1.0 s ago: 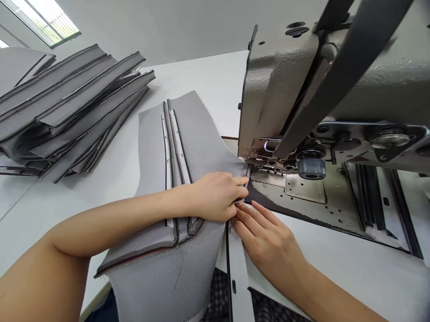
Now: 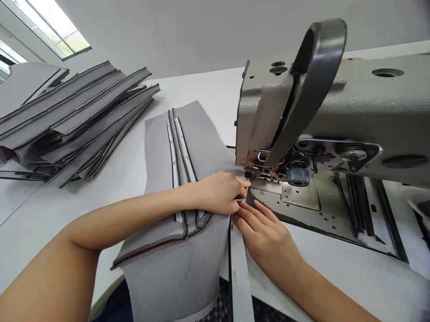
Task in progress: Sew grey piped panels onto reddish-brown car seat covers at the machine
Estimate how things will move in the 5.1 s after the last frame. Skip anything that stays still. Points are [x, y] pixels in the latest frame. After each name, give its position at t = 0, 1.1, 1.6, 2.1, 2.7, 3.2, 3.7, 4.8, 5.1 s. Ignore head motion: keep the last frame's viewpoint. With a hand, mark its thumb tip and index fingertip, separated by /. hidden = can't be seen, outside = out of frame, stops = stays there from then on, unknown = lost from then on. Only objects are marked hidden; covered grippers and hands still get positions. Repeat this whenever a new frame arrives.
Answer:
reddish-brown seat cover with grey backing: [185, 186] [183, 193] [190, 190] [190, 181] [197, 179] [198, 192] [194, 192] [196, 177] [203, 171]
white strip with black edge: [239, 264] [227, 277] [231, 260] [233, 245] [236, 240] [234, 258] [234, 257] [234, 243] [236, 228]
left hand: [235, 201]/[237, 207] [230, 208]/[237, 201] [236, 203]/[244, 196] [218, 220]/[237, 190] [219, 222]/[236, 196] [229, 226]/[239, 200] [235, 221]/[243, 194] [236, 211]/[244, 186] [242, 201]/[244, 187]
right hand: [244, 221]/[233, 218] [216, 241]/[213, 232] [233, 242]/[228, 224] [240, 251]/[230, 235] [244, 254]/[231, 236] [245, 259]/[232, 238] [246, 255]/[235, 240] [240, 248]/[234, 231] [240, 243]/[235, 221]

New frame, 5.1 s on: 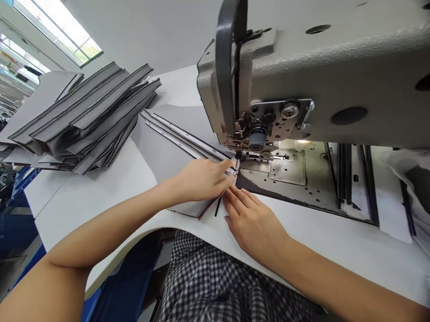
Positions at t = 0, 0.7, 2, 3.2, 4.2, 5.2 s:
reddish-brown seat cover with grey backing: [191, 152] [187, 154] [188, 146] [190, 130] [195, 118] [193, 127]
left hand: [226, 176]/[231, 165] [228, 181]/[234, 176] [222, 188]/[233, 184] [227, 170]/[236, 164] [227, 161]/[237, 165] [207, 136]/[204, 117]
right hand: [225, 214]/[223, 196] [228, 216]/[223, 203] [230, 207]/[222, 197] [239, 183]/[228, 184] [249, 172]/[238, 163] [245, 174]/[238, 172]

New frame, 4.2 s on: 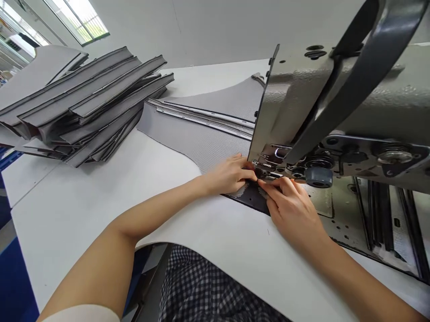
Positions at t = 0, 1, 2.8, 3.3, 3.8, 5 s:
reddish-brown seat cover with grey backing: [215, 125] [209, 133] [111, 196] [173, 186] [164, 206] hidden
left hand: [245, 177]/[255, 182] [224, 145]/[222, 124] outside [136, 177]/[138, 169] [106, 185]/[105, 185] unknown
right hand: [271, 193]/[258, 182] [269, 197]/[259, 192] [130, 273]/[129, 237] [184, 229]/[175, 204] [190, 245]/[169, 222] unknown

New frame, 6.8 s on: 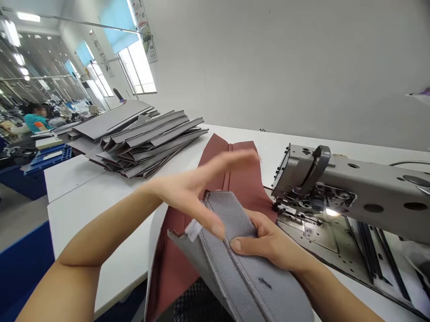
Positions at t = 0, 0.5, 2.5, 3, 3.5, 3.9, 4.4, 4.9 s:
reddish-brown seat cover with grey backing: [212, 201] [212, 201] [212, 201] [212, 201] [212, 201] [233, 189] [236, 189] [241, 184]
curved grey piped panel: [242, 264] [226, 198] [228, 208] [220, 215] [221, 224] [221, 227] [232, 220] [238, 230]
left hand: [223, 227]/[247, 164] [266, 162]/[248, 165] unknown
right hand: [239, 248]/[221, 225] [251, 246]/[218, 244] [258, 216]/[249, 217] [256, 212]/[250, 210] [247, 213]/[246, 204] [260, 243]/[247, 227] [260, 247]/[249, 232] [266, 244]/[255, 229]

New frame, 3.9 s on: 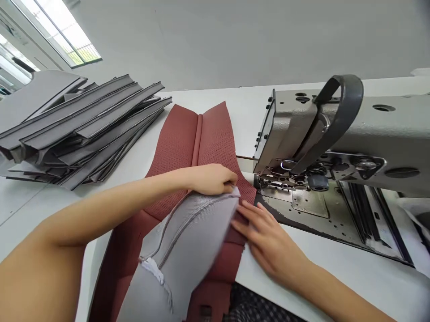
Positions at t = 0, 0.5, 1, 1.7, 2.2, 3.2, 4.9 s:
reddish-brown seat cover with grey backing: [188, 192] [195, 188] [193, 186] [196, 185] [196, 185] [199, 190] [204, 200]
curved grey piped panel: [185, 246] [198, 232] [210, 241] [202, 229] [202, 229] [209, 237] [208, 241]
left hand: [235, 189]/[233, 191] [247, 185]/[247, 187] [242, 184]/[245, 187] [236, 198]/[253, 197] [235, 197]/[252, 197] [247, 192]/[257, 191] [236, 229]/[249, 216]
right hand: [245, 235]/[228, 218] [245, 236]/[232, 221] [253, 229]/[239, 213] [244, 234]/[235, 223] [245, 227]/[237, 221] [262, 221]/[249, 218] [255, 272]/[236, 252]

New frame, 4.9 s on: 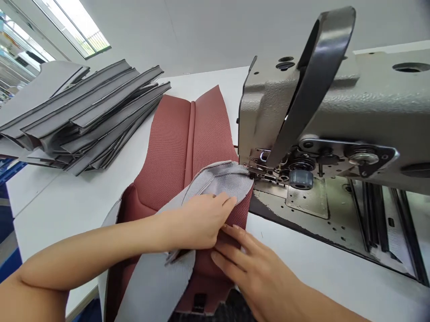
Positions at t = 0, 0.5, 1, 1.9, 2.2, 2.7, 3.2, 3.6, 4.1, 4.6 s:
reddish-brown seat cover with grey backing: [185, 192] [189, 193] [192, 185] [191, 184] [190, 188] [191, 187] [193, 179] [194, 174] [191, 170] [197, 169]
curved grey piped panel: [185, 233] [192, 234] [198, 229] [192, 233] [194, 238] [200, 236] [203, 224] [205, 220] [209, 218] [200, 197]
left hand: [215, 223]/[233, 210] [225, 217]/[240, 214] [235, 202]/[238, 205] [224, 208]/[238, 205] [231, 214]/[240, 216] [233, 215]/[240, 213] [238, 201]/[242, 200] [235, 202]/[239, 207] [247, 190]/[253, 189] [229, 200]/[238, 195]
right hand: [229, 268]/[212, 246] [230, 252]/[219, 238] [238, 226]/[228, 220] [257, 217]/[245, 201] [247, 237]/[235, 221] [245, 246]/[229, 228] [246, 225]/[234, 213] [247, 229]/[234, 217] [250, 222]/[237, 217] [240, 251]/[225, 234]

